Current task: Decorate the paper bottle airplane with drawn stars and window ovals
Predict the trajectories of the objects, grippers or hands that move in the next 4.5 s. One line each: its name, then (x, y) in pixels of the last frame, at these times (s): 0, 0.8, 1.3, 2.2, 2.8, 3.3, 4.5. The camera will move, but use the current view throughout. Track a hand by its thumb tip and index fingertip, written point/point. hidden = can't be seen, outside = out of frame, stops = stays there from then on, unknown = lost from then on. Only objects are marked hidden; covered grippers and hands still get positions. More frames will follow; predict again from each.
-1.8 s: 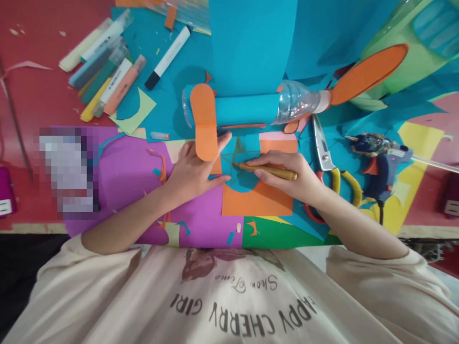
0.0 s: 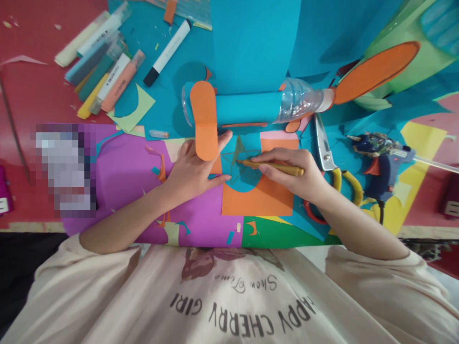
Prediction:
yellow marker pen: (273, 167) (274, 166) (275, 164) (276, 163) (279, 159) (279, 160) (275, 170)
right hand: (256, 167)/(248, 165) (256, 165)/(250, 164) (258, 164)/(250, 162) (260, 161)/(252, 160) (264, 157)/(257, 156) (262, 158)/(255, 158) (258, 170)/(251, 171)

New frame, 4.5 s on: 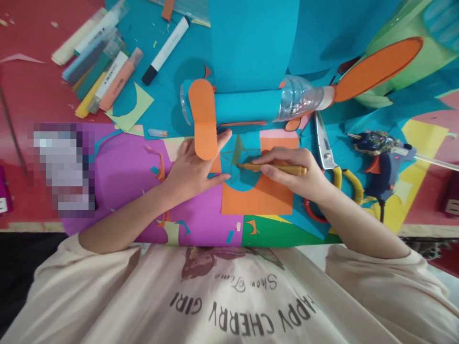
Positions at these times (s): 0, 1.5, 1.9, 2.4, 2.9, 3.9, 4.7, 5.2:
yellow marker pen: (275, 169) (277, 165) (278, 166) (279, 159) (278, 166) stops
right hand: (257, 168)/(251, 170) (260, 163)/(254, 166) (261, 163)/(255, 166) (263, 156)/(256, 158) (262, 163)/(256, 167) (263, 160)/(258, 169) (258, 162)/(253, 160) (258, 164)/(253, 163)

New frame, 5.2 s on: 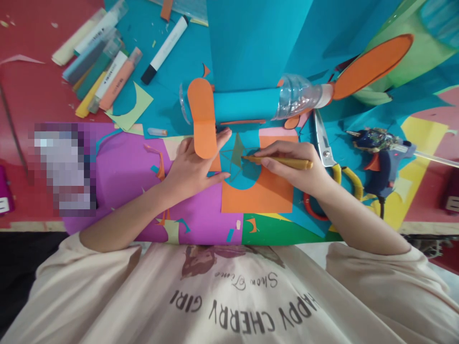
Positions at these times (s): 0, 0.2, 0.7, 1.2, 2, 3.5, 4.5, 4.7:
yellow marker pen: (280, 161) (279, 165) (283, 160) (285, 158) (286, 151) (279, 161) (281, 151) (279, 153)
plastic bottle airplane with blue and orange paper: (247, 104) (247, 103) (249, 80) (249, 80) (248, 83) (248, 91) stops
left hand: (227, 170)/(231, 131) (228, 170)/(231, 134) outside (228, 257)/(240, 241) (229, 166)/(237, 142) (231, 173)/(237, 141) stops
right hand: (257, 162)/(252, 162) (256, 164)/(252, 167) (260, 156)/(257, 160) (271, 152)/(255, 157) (266, 149)/(262, 144) (257, 162)/(258, 165) (261, 150)/(259, 150) (261, 153)/(259, 153)

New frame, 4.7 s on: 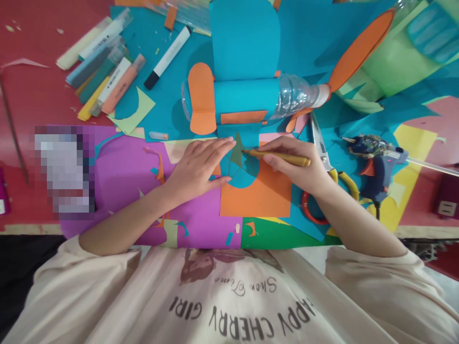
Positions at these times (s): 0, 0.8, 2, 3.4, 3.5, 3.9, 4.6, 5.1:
right hand: (260, 158)/(259, 157) (260, 158)/(260, 160) (261, 156)/(262, 158) (260, 161)/(265, 170) (262, 159)/(265, 166) (263, 158)/(267, 166) (264, 157)/(268, 165) (267, 156)/(270, 164)

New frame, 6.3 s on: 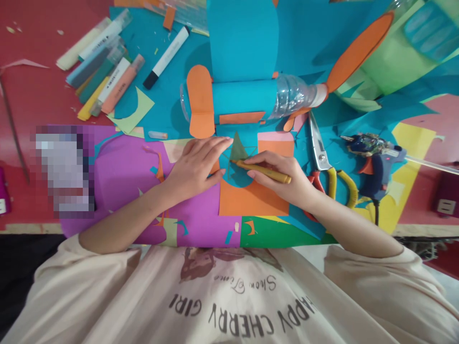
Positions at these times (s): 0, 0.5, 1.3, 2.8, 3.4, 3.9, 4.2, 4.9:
right hand: (246, 174)/(243, 169) (245, 180)/(241, 178) (248, 171)/(245, 167) (248, 175)/(244, 173) (250, 171)/(247, 170) (249, 173)/(246, 173) (249, 178)/(245, 179) (250, 171)/(247, 171)

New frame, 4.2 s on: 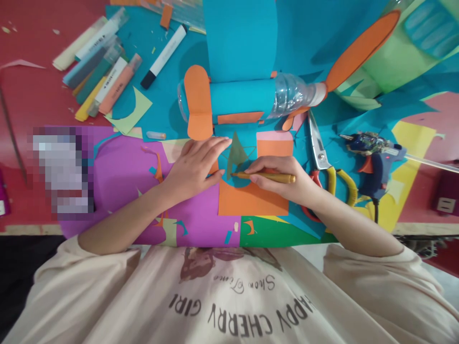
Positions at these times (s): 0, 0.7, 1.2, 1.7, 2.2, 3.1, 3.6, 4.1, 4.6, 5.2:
yellow marker pen: (265, 177) (267, 171) (267, 177) (269, 170) (268, 176) (269, 171) (276, 165) (272, 171) stops
right hand: (248, 178)/(244, 179) (249, 171)/(246, 171) (249, 176)/(246, 178) (250, 169)/(248, 170) (249, 175)/(248, 177) (251, 170)/(249, 172) (258, 162)/(255, 165) (249, 173)/(250, 170) (247, 174)/(248, 173) (248, 172)/(251, 173)

